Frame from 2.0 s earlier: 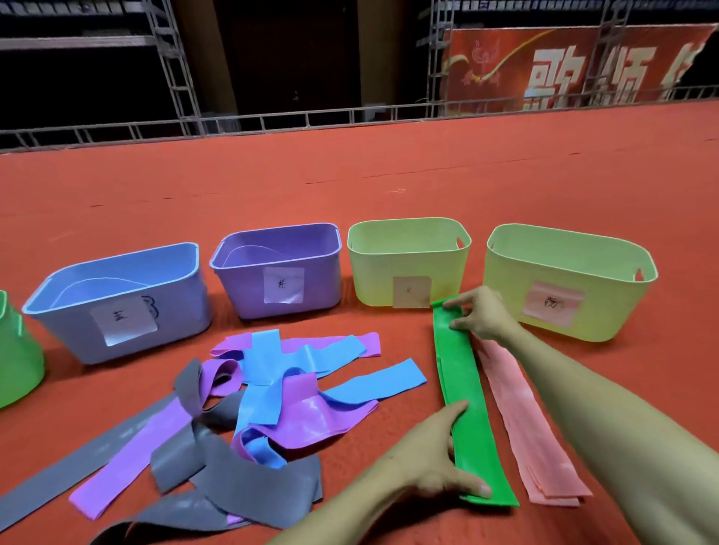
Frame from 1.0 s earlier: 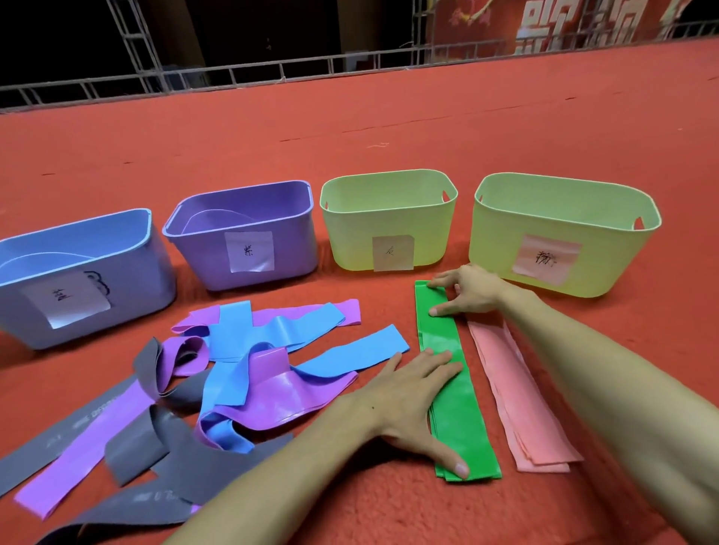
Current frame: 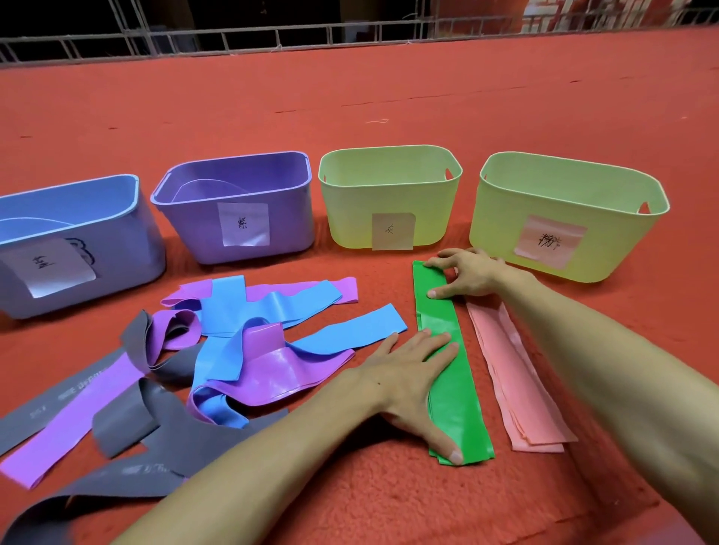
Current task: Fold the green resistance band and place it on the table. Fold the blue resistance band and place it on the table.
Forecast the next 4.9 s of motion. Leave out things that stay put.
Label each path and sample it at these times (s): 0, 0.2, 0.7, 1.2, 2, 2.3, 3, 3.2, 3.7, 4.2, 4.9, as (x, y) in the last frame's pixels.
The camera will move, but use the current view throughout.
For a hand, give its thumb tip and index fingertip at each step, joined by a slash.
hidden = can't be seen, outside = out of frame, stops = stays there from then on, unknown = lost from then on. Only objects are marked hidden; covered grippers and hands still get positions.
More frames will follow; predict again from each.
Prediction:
blue resistance band: (339, 335) (339, 335) (339, 335) (329, 340) (243, 311) (139, 268) (167, 485) (197, 421) (300, 380) (349, 342) (339, 447)
left hand: (455, 452)/(457, 340) (456, 454)/(458, 340) (440, 416)/(438, 370) (342, 427)/(341, 405) (271, 379)/(278, 352) (262, 362)/(276, 323) (178, 257)/(153, 195) (202, 256)/(191, 202) (315, 366)/(304, 306) (343, 415)/(389, 378) (353, 392)/(359, 352)
right hand: (424, 296)/(423, 262) (418, 297)/(421, 262) (401, 295)/(401, 289) (365, 337)/(377, 328) (302, 192)/(253, 177) (202, 112)/(122, 97) (201, 199)/(137, 167) (194, 202)/(160, 165) (306, 159)/(234, 56) (360, 86)/outside (341, 168)/(306, 142)

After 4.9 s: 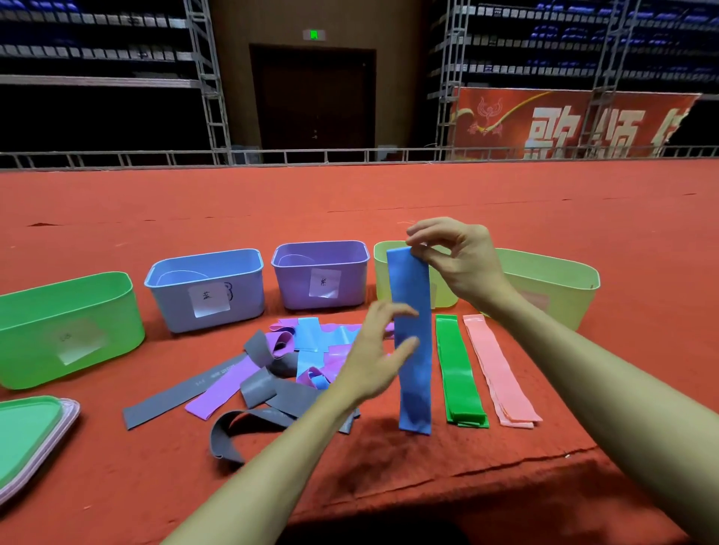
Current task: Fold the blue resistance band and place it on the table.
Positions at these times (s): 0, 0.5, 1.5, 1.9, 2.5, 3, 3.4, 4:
blue resistance band: (413, 340) (402, 344) (426, 340) (422, 363) (421, 374) (422, 381) (423, 383) (405, 364)
blue resistance band: (337, 336) (337, 336) (337, 336) (337, 336) (337, 336) (369, 316) (369, 314) (327, 291)
left hand: (414, 334)/(420, 311) (388, 284)/(390, 277) (415, 436)/(427, 370) (407, 450)/(419, 391) (357, 341)/(360, 337) (369, 329)/(373, 331) (370, 326)/(375, 329) (338, 275)/(346, 276)
right hand: (415, 248)/(406, 240) (405, 276)/(398, 268) (434, 262)/(429, 239) (423, 291)/(418, 276) (419, 310)/(413, 296) (420, 321)/(414, 311) (419, 326)/(414, 315) (395, 291)/(387, 275)

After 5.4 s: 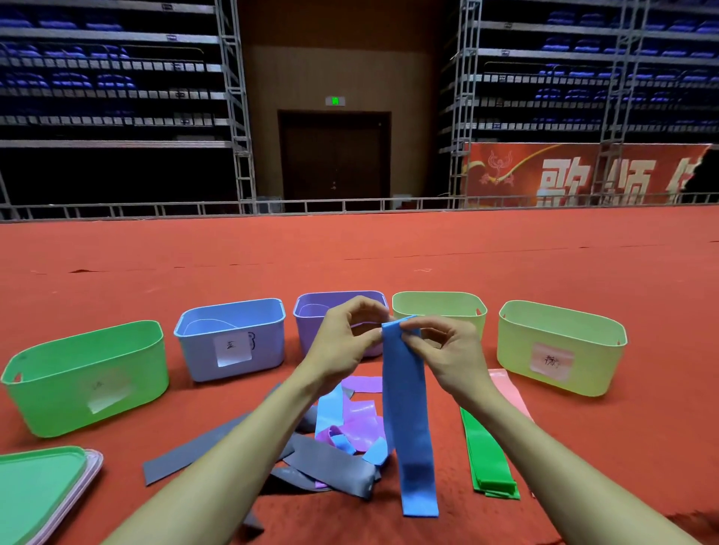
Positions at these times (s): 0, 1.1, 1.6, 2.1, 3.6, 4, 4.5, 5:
blue resistance band: (410, 421) (415, 422) (414, 421) (413, 420) (405, 382) (416, 388) (425, 377) (437, 380)
blue resistance band: (388, 421) (401, 415) (401, 415) (399, 414) hidden hidden hidden hidden
left hand: (387, 329)/(389, 319) (389, 336)/(395, 329) (384, 334)/(389, 330) (392, 343)/(391, 330) (393, 305)/(395, 302) (401, 350)/(386, 299) (427, 427)/(418, 359) (424, 484)/(425, 411)
right hand: (403, 332)/(399, 323) (412, 341)/(406, 329) (412, 342)/(407, 333) (409, 341)/(404, 329) (412, 319)/(406, 311) (417, 309)/(410, 297) (429, 297)/(424, 283) (449, 291)/(444, 280)

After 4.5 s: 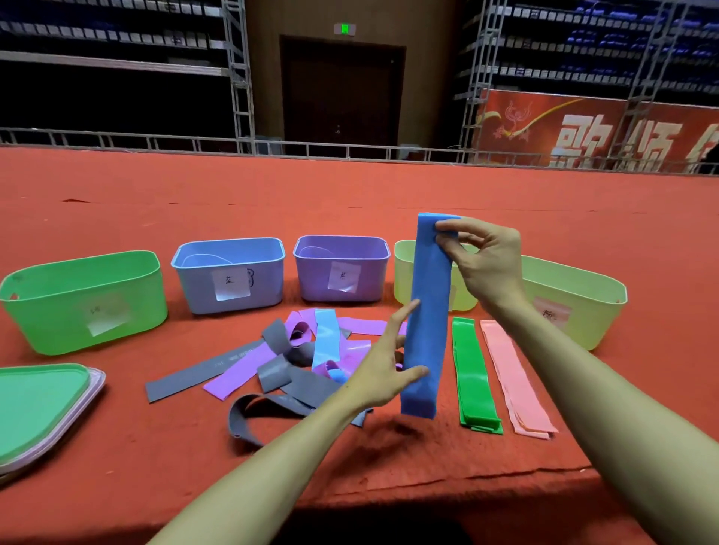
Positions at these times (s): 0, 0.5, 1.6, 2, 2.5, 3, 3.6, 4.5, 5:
blue resistance band: (428, 317) (439, 321) (437, 385) (432, 390) (433, 402) (432, 396) (418, 373) (389, 359) (386, 358)
blue resistance band: (327, 342) (327, 342) (327, 342) (327, 342) (329, 320) (333, 318) (344, 284) (318, 277) (320, 275)
left hand: (424, 365)/(421, 299) (416, 416)/(423, 351) (406, 397)/(406, 379) (340, 325)/(340, 325) (327, 317)/(332, 321) (324, 317)/(326, 314) (344, 292)/(356, 286) (357, 271)/(358, 258) (374, 265)/(371, 255)
right hand: (439, 236)/(437, 220) (460, 233)/(457, 220) (445, 314)/(438, 302) (425, 323)/(417, 312) (406, 335)/(397, 323) (403, 334)/(396, 323) (399, 302)/(395, 294) (389, 276)/(386, 261) (389, 277)/(384, 259)

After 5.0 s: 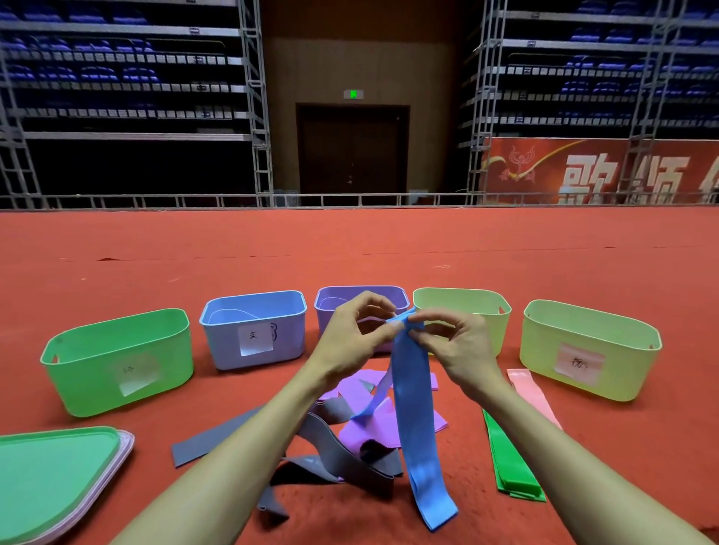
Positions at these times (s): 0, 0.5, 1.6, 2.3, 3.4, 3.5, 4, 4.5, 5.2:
blue resistance band: (415, 420) (411, 419) (407, 387) (436, 337) (465, 423) (467, 423) (468, 427) stops
left hand: (398, 324)/(394, 314) (389, 325)/(394, 315) (405, 363)/(392, 290) (431, 392)/(421, 321) (449, 507)/(443, 434) (454, 513)/(451, 457) (451, 507)/(444, 473) (477, 535)/(447, 473) (441, 523)/(447, 506)
right hand: (412, 334)/(408, 318) (407, 337)/(405, 320) (419, 319)/(412, 300) (445, 252)/(444, 233) (476, 345)/(469, 332) (478, 344)/(471, 332) (484, 352)/(478, 339) (488, 358)/(480, 345) (489, 358)/(482, 346)

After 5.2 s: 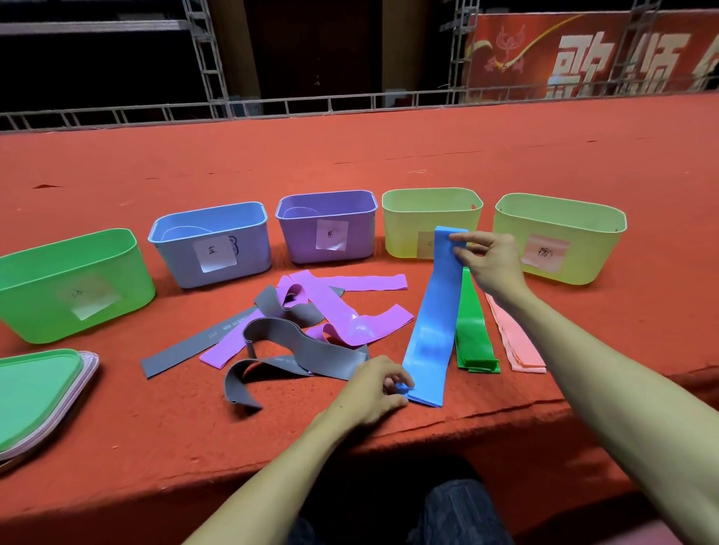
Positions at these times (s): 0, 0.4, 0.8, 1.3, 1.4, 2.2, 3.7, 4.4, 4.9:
blue resistance band: (436, 319) (435, 319) (434, 323) (432, 317) (433, 318) (428, 298) (431, 321) stops
left hand: (405, 398)/(411, 385) (405, 382)/(406, 384) (390, 386)/(392, 386) (387, 385)/(389, 393) (400, 376)/(390, 385) (414, 347)/(412, 338) (436, 360)/(434, 332) (429, 362)/(433, 328) (427, 356)/(428, 326)
right hand: (455, 250)/(449, 238) (457, 251)/(450, 239) (456, 253)/(449, 242) (458, 243)/(451, 232) (454, 244)/(448, 231) (455, 216)/(450, 199) (428, 272)/(425, 268) (422, 276)/(424, 269) (417, 279)/(418, 273)

